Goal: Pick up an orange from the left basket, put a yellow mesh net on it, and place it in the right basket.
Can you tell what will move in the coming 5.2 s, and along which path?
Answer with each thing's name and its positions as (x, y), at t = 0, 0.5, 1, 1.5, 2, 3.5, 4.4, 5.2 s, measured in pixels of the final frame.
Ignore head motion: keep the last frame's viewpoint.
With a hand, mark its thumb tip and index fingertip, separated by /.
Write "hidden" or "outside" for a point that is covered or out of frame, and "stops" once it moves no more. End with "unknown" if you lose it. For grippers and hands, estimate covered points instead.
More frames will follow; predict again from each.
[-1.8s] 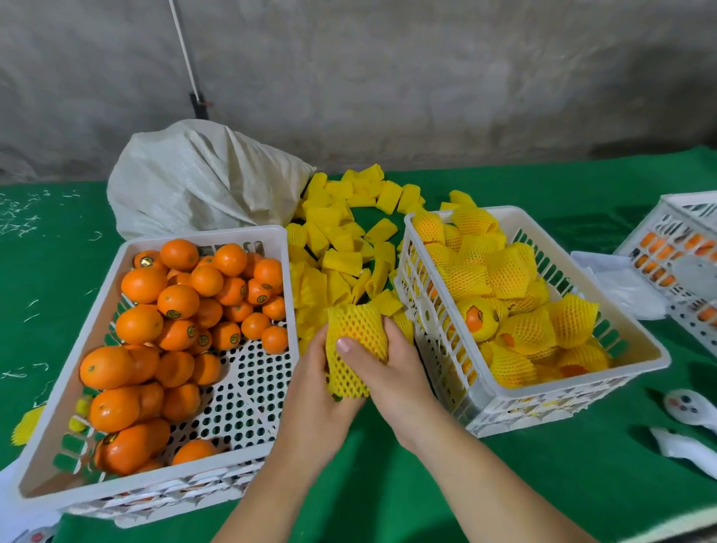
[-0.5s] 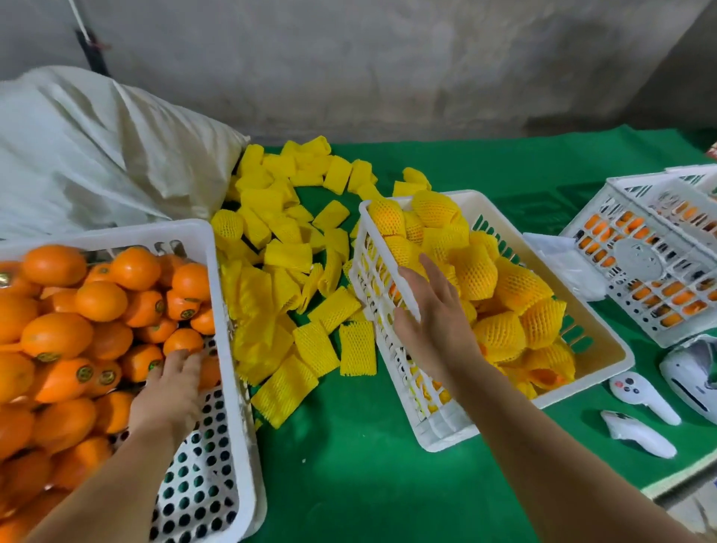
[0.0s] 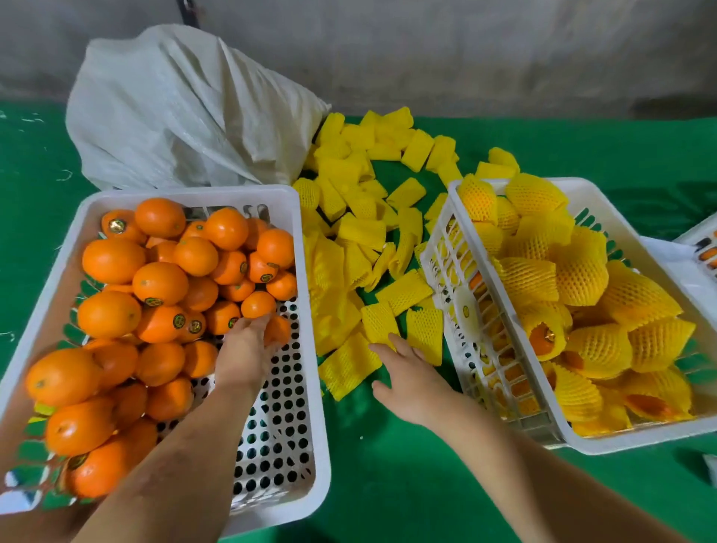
orange: (274, 330) (286, 328) (283, 341) (249, 333) (297, 413) (351, 461) (361, 459) (344, 419)
yellow mesh net: (350, 365) (350, 365) (350, 366) (340, 351) (341, 367) (380, 392) (385, 369) (349, 357)
left hand: (276, 342)/(271, 311) (277, 339)/(288, 320) (298, 345)/(283, 323) (286, 342)/(257, 303) (325, 403)/(299, 353) (341, 411)/(341, 346) (367, 427)/(366, 375) (367, 411)/(334, 347)
right hand: (372, 380)/(371, 340) (357, 375)/(364, 353) (351, 350)/(368, 347) (321, 349)/(314, 348) (330, 358)/(323, 353) (379, 375)/(365, 377) (403, 379)/(409, 375) (391, 380)/(376, 373)

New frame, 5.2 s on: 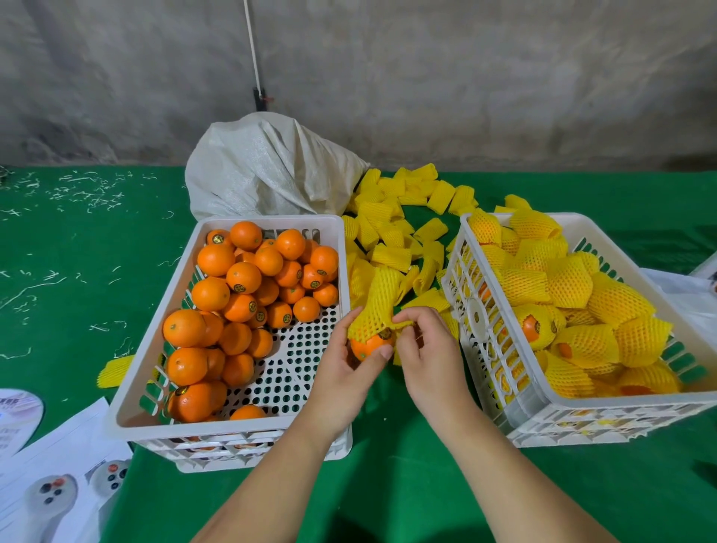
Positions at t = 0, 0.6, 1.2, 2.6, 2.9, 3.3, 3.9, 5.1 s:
orange: (372, 339) (373, 328) (369, 324) (540, 275) (566, 305) stops
yellow mesh net: (376, 309) (378, 308) (371, 313) (537, 273) (565, 304) stops
orange: (324, 262) (324, 262) (324, 262) (324, 262) (324, 262) (324, 262) (324, 262) (316, 291)
yellow mesh net: (412, 337) (412, 337) (412, 337) (412, 337) (412, 337) (412, 337) (412, 337) (391, 360)
left hand: (388, 347)/(367, 308) (383, 338)/(368, 319) (378, 330)/(361, 310) (399, 353)/(391, 321) (404, 348)/(400, 324) (366, 319)/(365, 306) (322, 302)/(318, 267) (341, 287)/(315, 277)
right hand: (405, 326)/(395, 321) (383, 332)/(386, 309) (380, 333)/(378, 306) (510, 277)/(540, 252) (500, 316)/(561, 290) (436, 340)/(453, 289) (407, 384)/(410, 355) (407, 344)/(402, 353)

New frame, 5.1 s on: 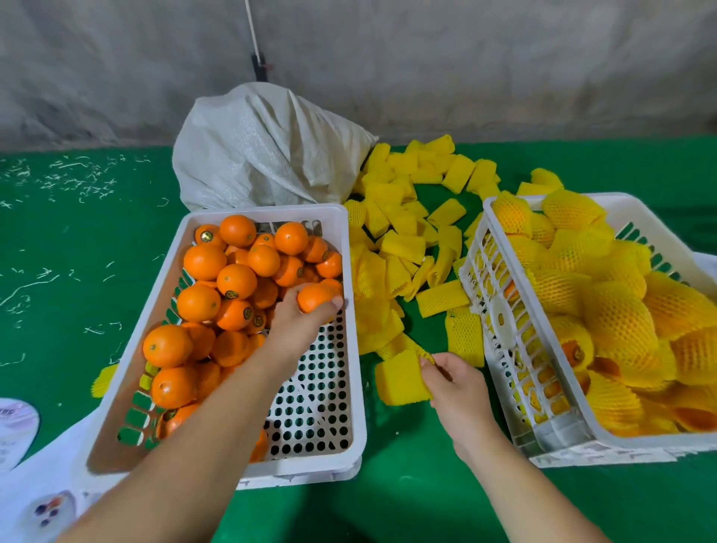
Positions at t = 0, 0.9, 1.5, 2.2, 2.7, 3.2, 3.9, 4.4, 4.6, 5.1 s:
orange: (316, 299) (369, 336) (356, 330) (372, 351) (400, 371) (368, 347) (361, 342) (368, 328) (380, 334) (367, 332)
yellow mesh net: (403, 377) (388, 382) (394, 382) (413, 342) (410, 330) (386, 319) (372, 321) (372, 321) (384, 331) (369, 333)
left hand: (344, 296)/(315, 280) (399, 343)/(354, 303) (385, 336)/(341, 303) (394, 361)/(358, 314) (414, 388)/(407, 337) (392, 356)/(360, 325) (381, 361)/(351, 331) (375, 348)/(358, 315) (385, 364)/(361, 332) (390, 357)/(347, 318)
right hand: (422, 360)/(417, 371) (398, 369)/(396, 359) (377, 386)/(383, 371) (420, 340)/(409, 347) (407, 344)/(412, 338) (412, 354)/(415, 345) (394, 375)/(382, 356) (410, 373)/(408, 352) (391, 391)/(405, 376) (397, 392)/(398, 375)

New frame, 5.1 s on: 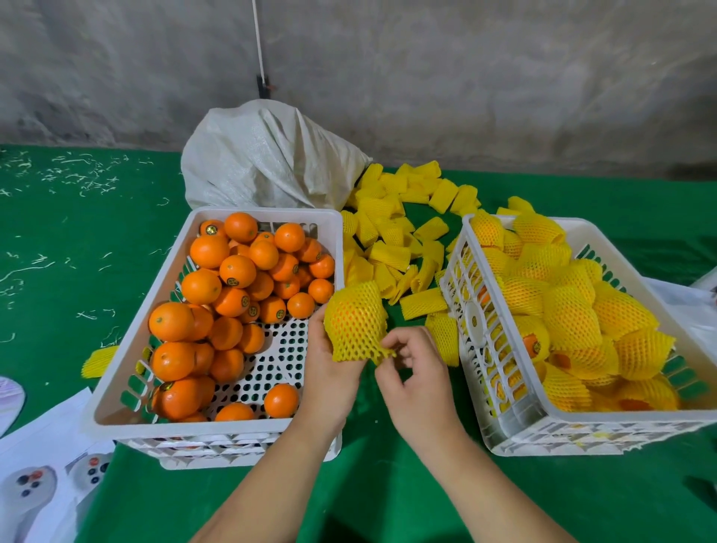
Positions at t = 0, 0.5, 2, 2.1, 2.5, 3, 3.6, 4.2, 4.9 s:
orange: (355, 319) (409, 344) (570, 284) stops
yellow mesh net: (356, 321) (408, 351) (570, 284) stops
orange: (300, 306) (300, 306) (300, 306) (300, 306) (301, 305) (295, 308) (363, 336) (358, 348) (356, 340)
yellow mesh net: (444, 337) (444, 337) (444, 337) (444, 337) (405, 327) (392, 331) (386, 320) (393, 327) (380, 312)
left hand: (375, 333)/(339, 300) (418, 375)/(395, 319) (377, 339)/(375, 328) (363, 322)/(374, 324) (307, 325)/(307, 294) (298, 323)/(302, 287) (372, 320)/(360, 305) (370, 336)/(364, 321) (373, 332)/(357, 319)
right hand: (379, 361)/(381, 345) (396, 334)/(411, 305) (457, 384)/(448, 349) (442, 379)/(439, 352) (413, 331)/(413, 315) (420, 333)/(410, 324) (395, 337)/(401, 330) (405, 328)/(404, 327) (403, 322)/(400, 312)

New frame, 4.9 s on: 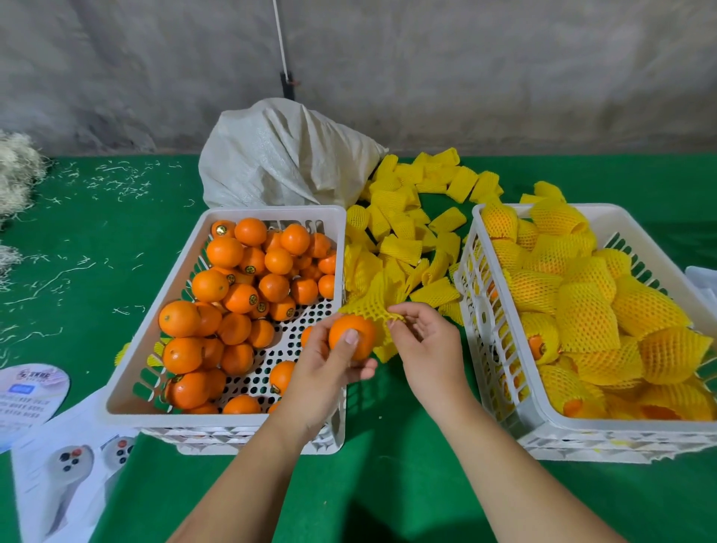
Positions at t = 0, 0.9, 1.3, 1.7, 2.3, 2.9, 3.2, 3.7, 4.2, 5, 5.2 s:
orange: (352, 337) (345, 341) (335, 325) (385, 347) (631, 248) (602, 224) stops
yellow mesh net: (373, 310) (353, 333) (338, 324) (384, 356) (628, 248) (602, 224) stops
orange: (310, 337) (310, 337) (310, 337) (310, 337) (310, 337) (310, 337) (312, 335) (315, 331) (365, 292) (379, 353) (379, 344)
yellow mesh net: (435, 293) (435, 293) (435, 293) (435, 293) (435, 293) (435, 293) (435, 293) (421, 289) (391, 305) (396, 315) (398, 318)
left hand: (357, 332)/(348, 318) (355, 342)/(334, 308) (348, 344)/(330, 321) (393, 381)/(374, 326) (394, 366)/(385, 328) (357, 312)/(352, 294) (333, 326)/(328, 288) (322, 346)/(315, 318) (381, 298)/(371, 289) (388, 349)/(396, 339) (392, 340)/(390, 327)
right hand: (393, 320)/(388, 311) (356, 379)/(355, 326) (355, 365)/(352, 328) (367, 334)/(377, 313) (582, 246)/(620, 229) (461, 261)/(467, 227) (433, 326)/(436, 317) (437, 302)/(434, 298) (402, 275)/(395, 277) (398, 327)/(397, 324) (415, 316)/(416, 314)

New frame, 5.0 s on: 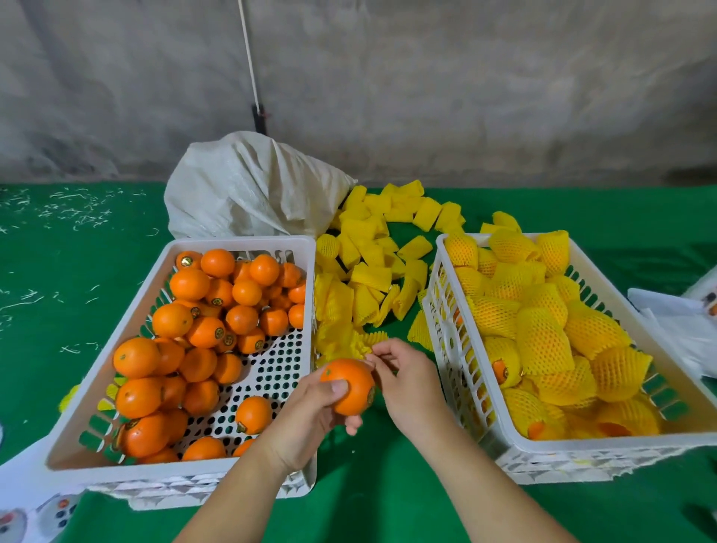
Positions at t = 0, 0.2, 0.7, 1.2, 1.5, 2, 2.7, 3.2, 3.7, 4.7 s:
orange: (347, 386) (347, 377) (347, 370) (338, 367) (348, 367) (341, 351) (378, 357) (515, 285) (514, 280) (479, 277)
yellow mesh net: (365, 345) (367, 348) (368, 351) (347, 345) (355, 345) (343, 343) (377, 354) (515, 281) (515, 280) (476, 275)
orange: (253, 414) (253, 414) (253, 414) (253, 414) (253, 414) (253, 414) (253, 414) (253, 414) (260, 408) (280, 355)
left hand: (356, 382)/(365, 369) (360, 372)/(359, 357) (358, 389)/(340, 332) (347, 369)/(330, 352) (359, 374)/(351, 338) (352, 366)/(337, 346) (387, 387)/(362, 331) unknown
right hand: (367, 357)/(366, 355) (384, 346)/(384, 344) (365, 363)/(357, 343) (344, 378)/(355, 333) (362, 367)/(359, 330) (360, 374)/(354, 360) (367, 353)/(391, 319) (459, 301)/(508, 271) (453, 319)/(496, 283) (445, 321)/(462, 274)

